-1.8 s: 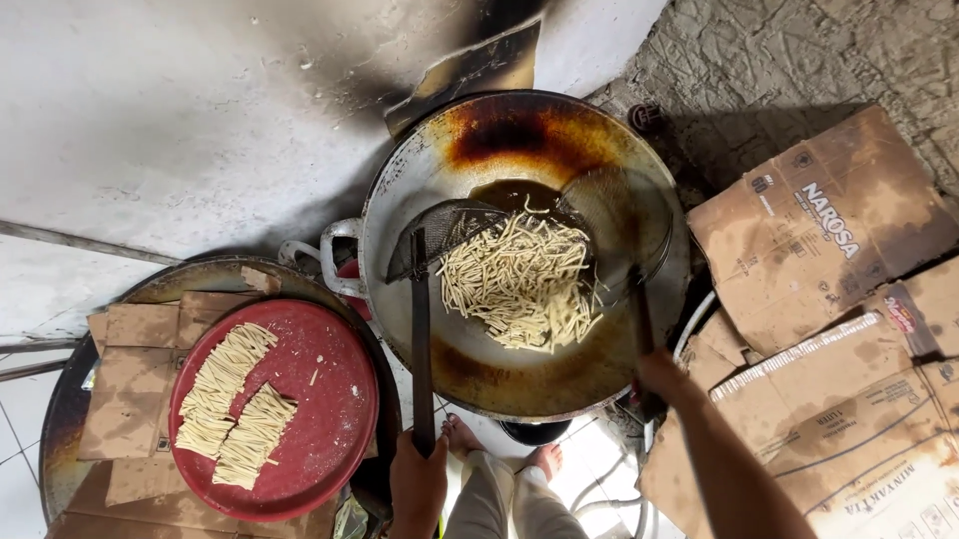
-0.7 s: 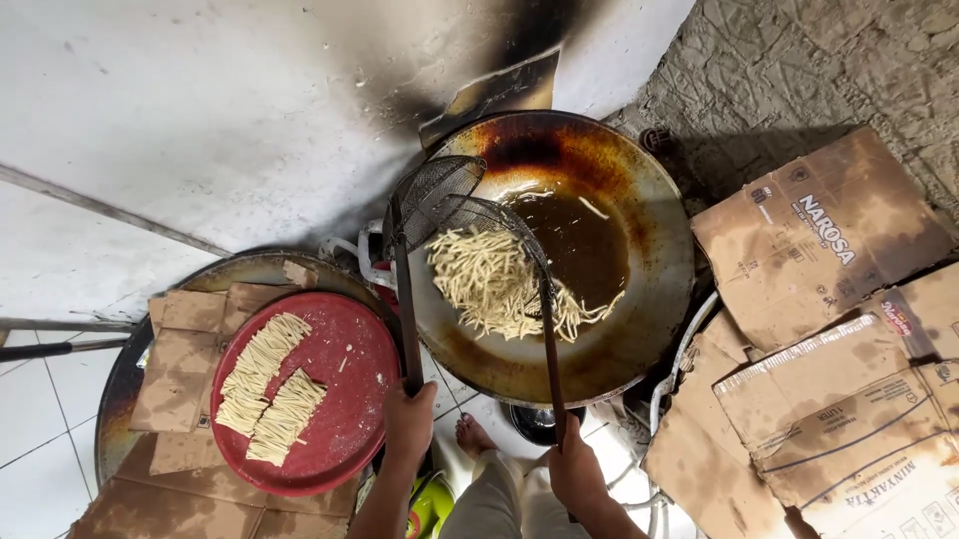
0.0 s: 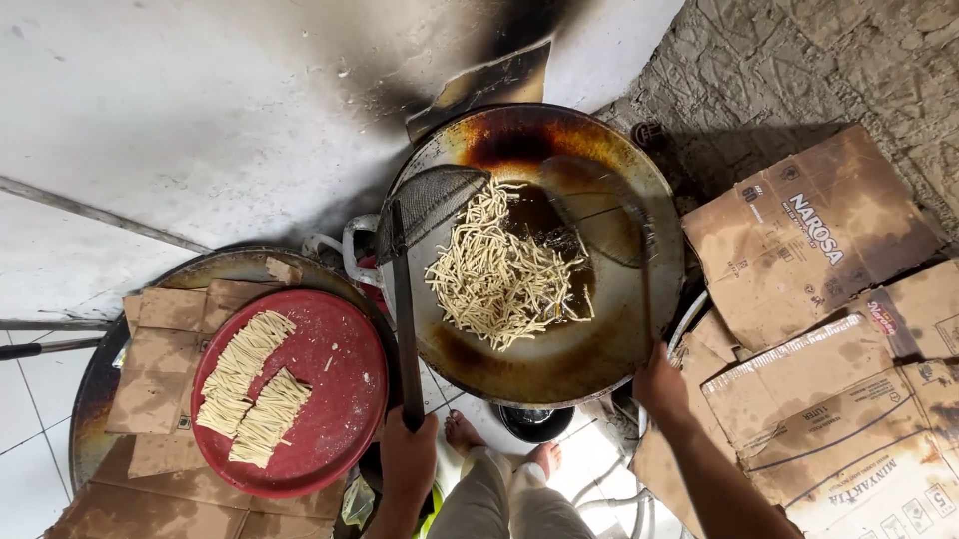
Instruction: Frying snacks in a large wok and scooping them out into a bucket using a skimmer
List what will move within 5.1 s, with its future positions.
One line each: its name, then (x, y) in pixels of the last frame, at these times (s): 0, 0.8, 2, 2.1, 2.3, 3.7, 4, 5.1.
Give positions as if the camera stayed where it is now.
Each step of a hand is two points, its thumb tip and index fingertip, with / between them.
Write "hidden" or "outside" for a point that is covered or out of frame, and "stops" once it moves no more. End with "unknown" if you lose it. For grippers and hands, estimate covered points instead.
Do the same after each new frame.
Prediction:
wire skimmer with dark handle: (400, 258) (406, 268) (380, 248) (381, 250) (382, 260) (443, 269) (448, 282) (436, 314)
wire skimmer with reddish wooden handle: (644, 252) (532, 287) (539, 331) (537, 334) (537, 336) (545, 337) (544, 336) (587, 357)
left hand: (431, 417)/(425, 423) (434, 416)/(426, 415) (412, 404)/(408, 402) (412, 404)/(406, 410) (409, 419)/(403, 421) (378, 457)/(373, 466) (363, 480)/(358, 481) outside/(457, 527)
right hand: (648, 365)/(649, 349) (525, 391)/(532, 386) (599, 504)/(594, 461) (600, 508)/(590, 452) (609, 513)/(594, 452) (657, 465)/(657, 415) (656, 463)/(659, 417) (647, 489)/(632, 442)

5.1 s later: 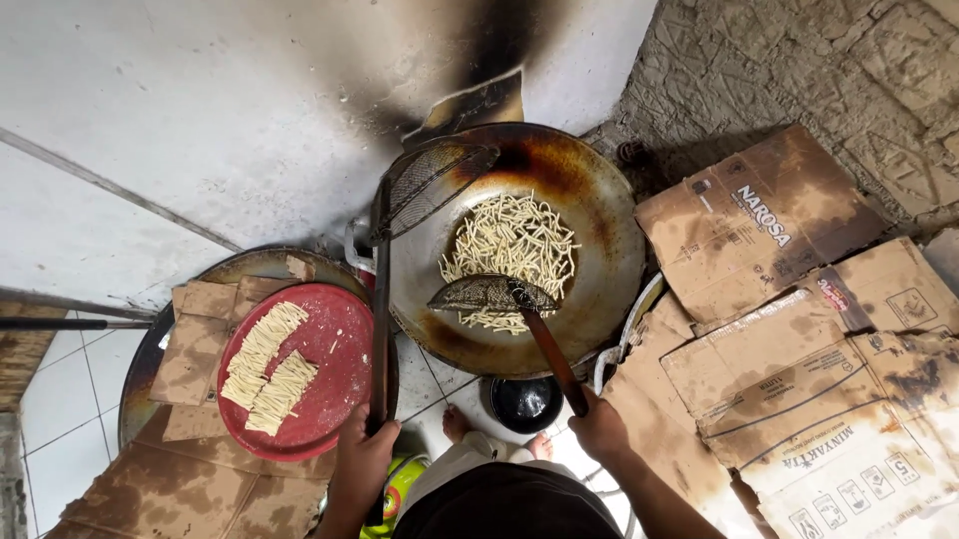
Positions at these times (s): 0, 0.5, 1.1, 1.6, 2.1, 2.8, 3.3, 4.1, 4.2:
wire skimmer with dark handle: (384, 252) (367, 300) (360, 310) (357, 302) (351, 279) (345, 251) stops
wire skimmer with reddish wooden handle: (530, 313) (527, 305) (521, 285) (525, 260) (517, 261) (486, 248) (487, 254) (484, 238) (486, 241)
left hand: (397, 427)/(397, 419) (406, 454)/(403, 451) (400, 469)/(394, 469) (388, 460)/(382, 456) (364, 427)/(360, 426) (350, 403)/(351, 393) (349, 404)/(348, 399) stops
right hand: (579, 423)/(571, 388) (564, 401)/(563, 371) (561, 391)/(561, 357) (543, 360)/(553, 335) (535, 360)/(540, 331) (492, 342)/(499, 319) (499, 350)/(507, 326) (500, 329)/(507, 305) (500, 326)/(507, 308)

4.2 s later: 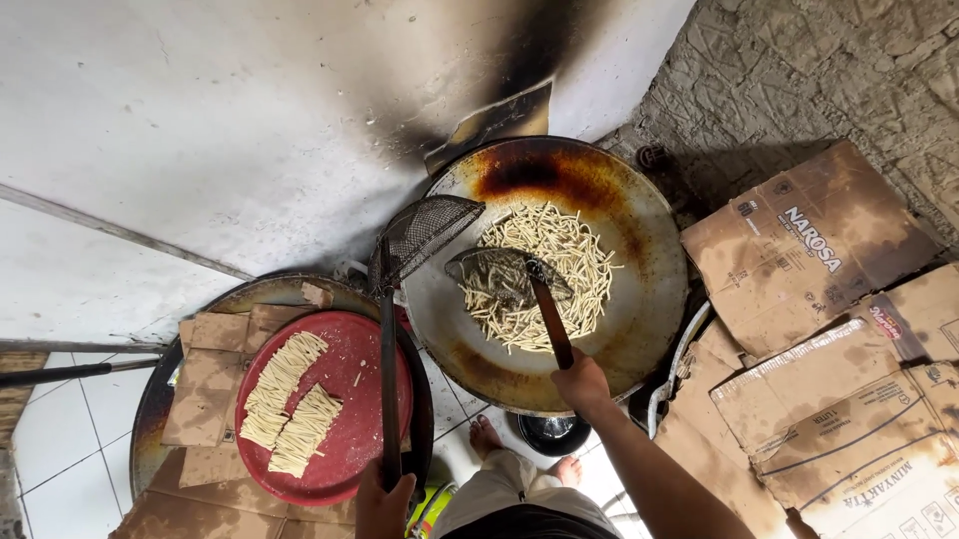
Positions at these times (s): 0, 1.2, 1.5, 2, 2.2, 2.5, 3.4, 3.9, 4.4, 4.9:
wire skimmer with dark handle: (387, 304) (377, 292) (371, 283) (368, 290) (366, 287) (363, 289) (379, 297) (392, 307) (408, 321) (416, 277)
wire skimmer with reddish wooden handle: (538, 284) (539, 274) (530, 285) (536, 290) (520, 282) (531, 283) (576, 258) (596, 282) (611, 338) (643, 343)
left hand: (409, 479)/(402, 475) (407, 475)/(400, 472) (403, 469)/(395, 467) (399, 474)/(391, 471) (397, 476)/(389, 474) (396, 479)/(386, 480) (398, 480)/(390, 478) (413, 488)/(407, 477) (433, 498)/(429, 493) (449, 510)/(437, 482)
right hand: (559, 380)/(561, 356) (557, 379)/(562, 339) (552, 379)/(553, 342) (549, 386)/(556, 347) (543, 381)/(543, 343) (545, 377)/(550, 341) (589, 362)/(593, 327) (606, 386)/(612, 354) (643, 475)/(642, 425) outside/(716, 473)

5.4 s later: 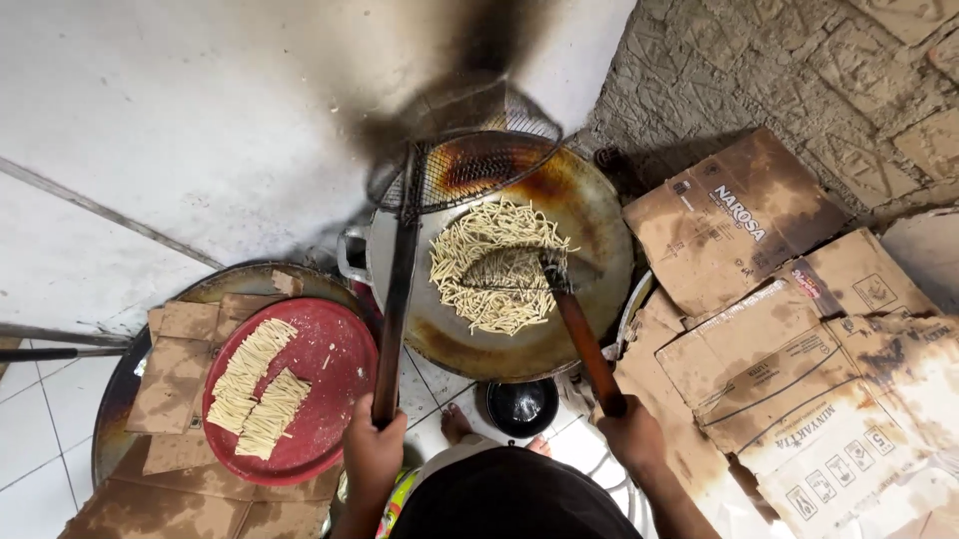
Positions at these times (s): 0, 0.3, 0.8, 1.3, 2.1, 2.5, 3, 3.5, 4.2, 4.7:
wire skimmer with dark handle: (408, 225) (410, 276) (398, 318) (396, 323) (390, 323) (389, 322) (387, 325) (368, 309) (338, 282) (336, 223)
wire skimmer with reddish wooden handle: (560, 290) (589, 338) (599, 351) (594, 360) (589, 349) (590, 342) (588, 342) (549, 336) (510, 289) (544, 284)
left hand: (404, 418)/(394, 405) (404, 442)/(393, 431) (398, 459)/(397, 452) (394, 449)/(396, 445) (385, 453)/(386, 450) (386, 452)/(386, 451) (383, 453)/(384, 452) (374, 449)/(374, 446) (344, 433)/(339, 434) (336, 384)/(338, 378)
right hand: (609, 434)/(618, 415) (623, 486)/(628, 462) (629, 496)/(619, 476) (621, 511)/(610, 487) (620, 505)/(613, 484) (617, 499)/(611, 481) (611, 489)/(606, 473) (578, 460)/(585, 443) (515, 367)/(525, 357) (559, 438)/(584, 410)

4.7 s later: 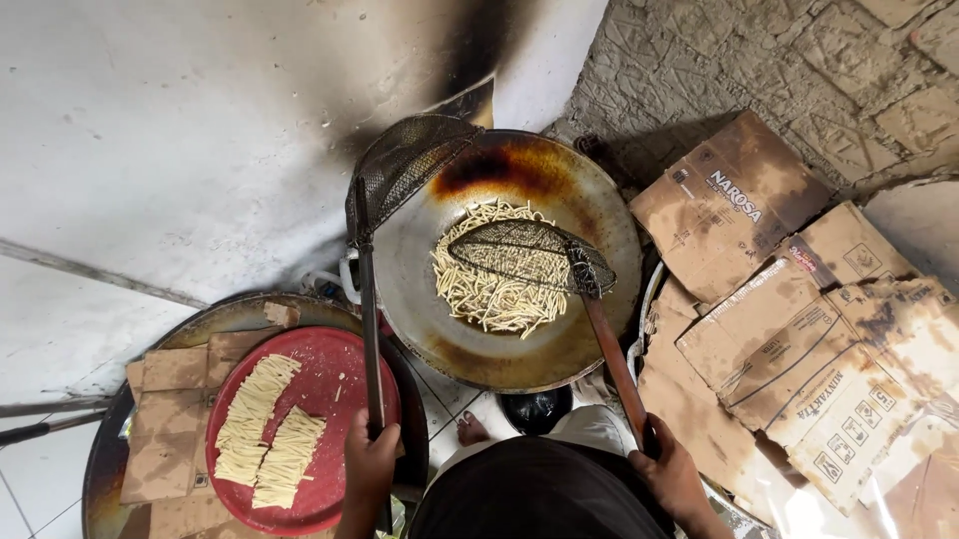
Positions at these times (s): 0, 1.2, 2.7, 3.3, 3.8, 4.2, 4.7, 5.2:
wire skimmer with dark handle: (366, 255) (370, 192) (439, 382) (453, 401) (430, 402) stops
wire skimmer with reddish wooden handle: (587, 293) (659, 273) (681, 361) (658, 376) (658, 371) (661, 376) (663, 379) (651, 367)
left hand: (393, 429)/(394, 422) (399, 404)/(392, 398) outside outside outside outside outside outside
right hand: (632, 450)/(647, 416) (667, 467)/(682, 433) (711, 511)/(695, 481) (701, 524)/(684, 501) (691, 530)/(679, 511) (685, 520)/(684, 518) (682, 516)/(684, 520) (668, 502)/(666, 499)

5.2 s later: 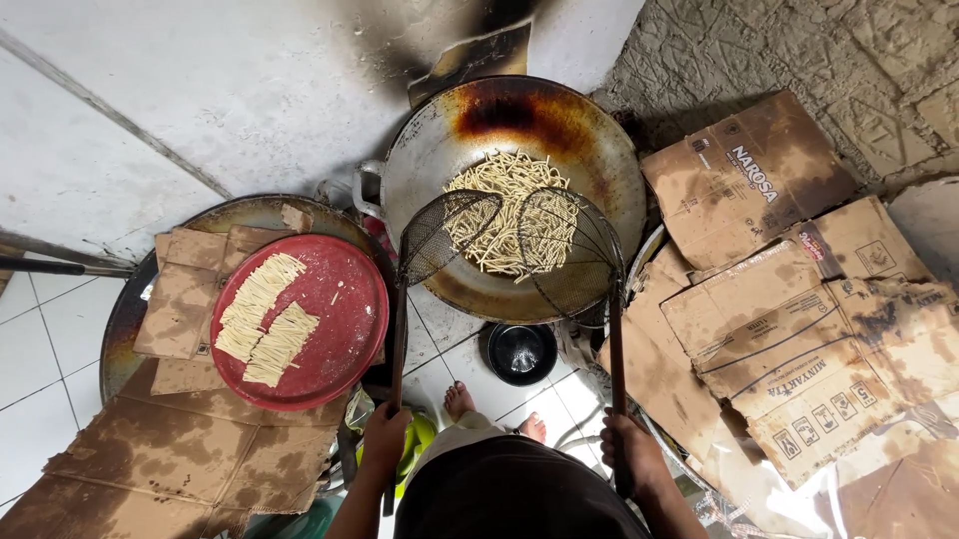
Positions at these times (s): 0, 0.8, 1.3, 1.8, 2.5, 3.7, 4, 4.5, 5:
wire skimmer with dark handle: (402, 292) (416, 275) (420, 280) (414, 280) (412, 278) (411, 276) (408, 278) (407, 277) (397, 275)
wire skimmer with reddish wooden handle: (616, 296) (596, 297) (598, 296) (613, 295) (611, 293) (606, 294) (606, 292) (605, 293) (596, 286)
left hand: (405, 417)/(400, 423) (414, 388)/(414, 394) (419, 390)/(415, 397) (410, 399)/(410, 403) (414, 392)/(413, 398) (413, 391)/(414, 394) (412, 391)/(412, 396) (409, 392)/(410, 396) (400, 391)/(400, 394)
right hand: (606, 420)/(605, 419) (589, 406)/(586, 404) (591, 403)/(590, 407) (597, 402)/(598, 409) (597, 401)/(598, 406) (597, 400)/(599, 406) (596, 399)/(598, 404) (596, 411)/(600, 416) (589, 398)/(595, 402)

